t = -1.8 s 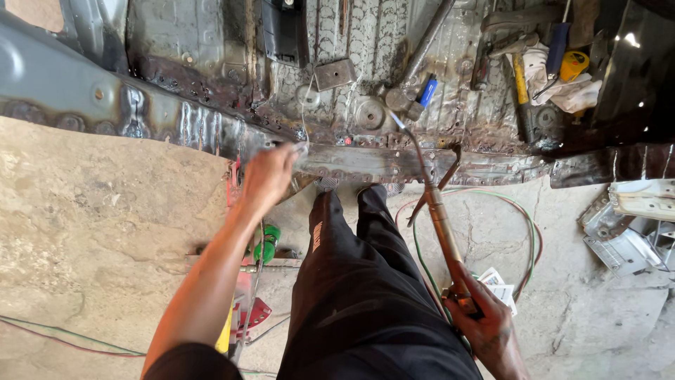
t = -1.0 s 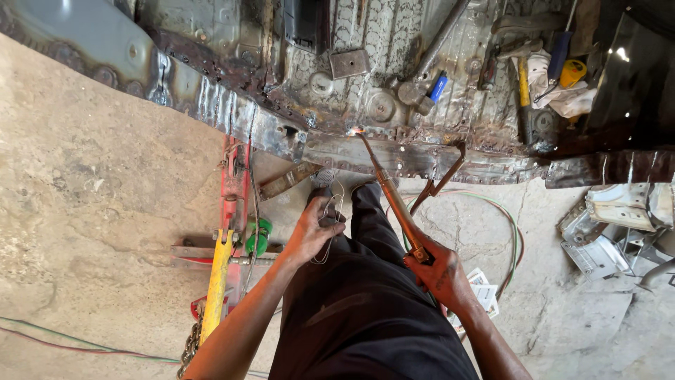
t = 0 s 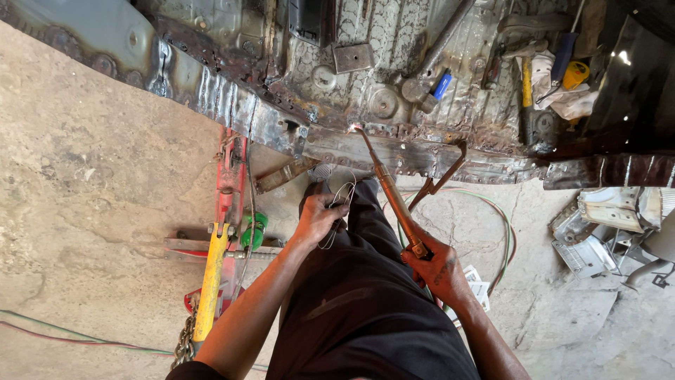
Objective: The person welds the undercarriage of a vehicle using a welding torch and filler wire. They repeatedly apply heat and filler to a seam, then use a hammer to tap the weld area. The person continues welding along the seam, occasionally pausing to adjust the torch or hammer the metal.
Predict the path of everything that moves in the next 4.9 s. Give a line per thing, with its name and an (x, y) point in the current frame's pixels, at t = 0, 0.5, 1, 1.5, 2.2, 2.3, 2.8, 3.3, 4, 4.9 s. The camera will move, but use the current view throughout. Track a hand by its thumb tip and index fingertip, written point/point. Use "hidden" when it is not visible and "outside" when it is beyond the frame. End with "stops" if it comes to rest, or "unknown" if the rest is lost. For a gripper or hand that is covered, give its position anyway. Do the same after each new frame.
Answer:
left hand: (348, 207)/(350, 205) (344, 200)/(347, 203) (345, 199)/(349, 200) (347, 197)/(351, 200) (348, 195)/(351, 197) stops

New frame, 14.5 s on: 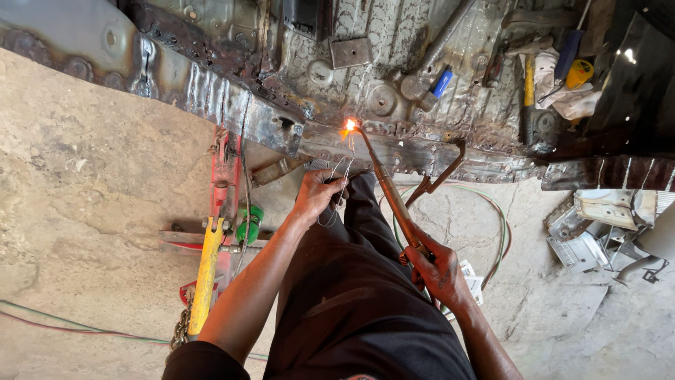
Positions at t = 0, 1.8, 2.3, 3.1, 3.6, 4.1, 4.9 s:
brass gas welding torch: (392, 196) (327, 285) (315, 273) (304, 276) (304, 272) (306, 272) (308, 268)
bent thin filler wire: (336, 183) (324, 301) (315, 290) (302, 291) (305, 289) (305, 287) (306, 283)
yellow-handled hammer: (529, 84) (526, 90) (422, 164) (370, 151) (367, 145) (374, 143) (371, 140)
left hand: (347, 179)/(349, 184) (306, 278)/(319, 274) (300, 268)/(312, 265) (288, 268)/(299, 265) (291, 266)/(302, 262) stops
right hand: (409, 249)/(413, 223) (512, 111)/(532, 87) (417, 183)/(418, 181) (380, 169)/(382, 150) (383, 161)/(384, 142) stops

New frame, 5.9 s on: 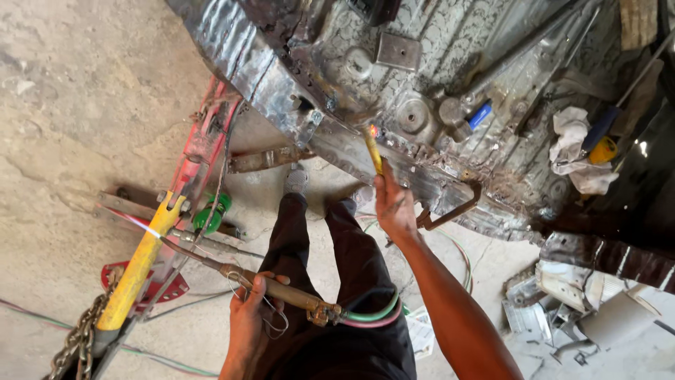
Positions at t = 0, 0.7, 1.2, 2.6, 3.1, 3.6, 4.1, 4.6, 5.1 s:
brass gas welding torch: (274, 288) (272, 286) (273, 289) (400, 271) (420, 254) (453, 246) (464, 225) (463, 212) (464, 203)
bent thin filler wire: (270, 308) (268, 305) (269, 308) (386, 289) (381, 264) (332, 211) (337, 206) (345, 206) (348, 205)
yellow-handled hammer: (376, 156) (391, 162) (361, 144) (504, 152) stops
left hand: (259, 276)/(270, 273) (260, 277)/(272, 275) (261, 280)/(273, 278) (401, 260)/(403, 263) (405, 250)/(401, 245) (336, 215)/(343, 205) (338, 202)/(345, 203) (351, 206)/(355, 207) (355, 207)/(359, 209)
right hand: (378, 175)/(387, 155) (390, 188)/(398, 169) (365, 169)/(373, 146) (426, 313)/(417, 274) (424, 345)/(438, 299) (469, 328)/(469, 284) (490, 301)/(492, 254) (501, 269)/(489, 230) (513, 250)/(493, 222)

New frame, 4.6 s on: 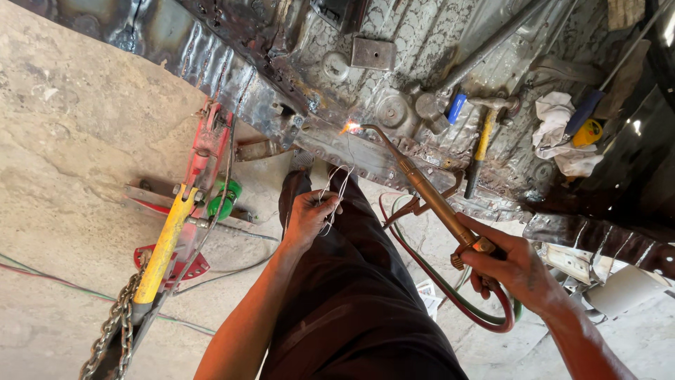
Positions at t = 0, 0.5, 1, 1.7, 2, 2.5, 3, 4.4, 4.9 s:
right hand: (465, 254)/(461, 218) (477, 236)/(464, 210) (472, 234)/(461, 208) (469, 236)/(458, 209) (469, 235)/(458, 209) (468, 234)/(458, 209) (469, 233)/(458, 208) (468, 235)/(456, 210) (469, 244)/(460, 215)

